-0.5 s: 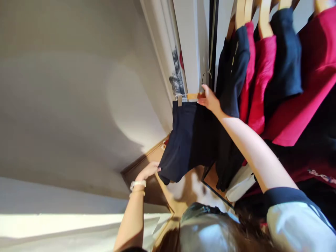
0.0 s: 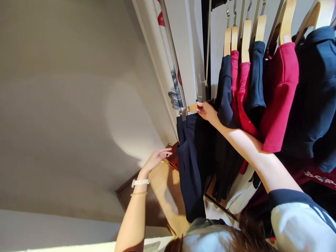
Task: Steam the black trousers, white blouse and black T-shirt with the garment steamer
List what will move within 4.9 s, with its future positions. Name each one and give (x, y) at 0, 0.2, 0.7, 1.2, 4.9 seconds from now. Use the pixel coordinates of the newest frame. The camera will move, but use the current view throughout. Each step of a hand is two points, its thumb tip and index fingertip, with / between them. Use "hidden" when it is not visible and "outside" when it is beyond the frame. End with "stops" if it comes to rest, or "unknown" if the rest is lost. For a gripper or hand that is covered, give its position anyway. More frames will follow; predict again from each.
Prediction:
black trousers on wooden clip hanger: (193, 161) (199, 153) (198, 174) hidden hidden
left hand: (169, 158)/(172, 154) (175, 141)/(176, 138) (160, 153)/(167, 150) unknown
right hand: (197, 99)/(198, 100) (194, 93)/(196, 95) (177, 125)/(183, 127) unknown

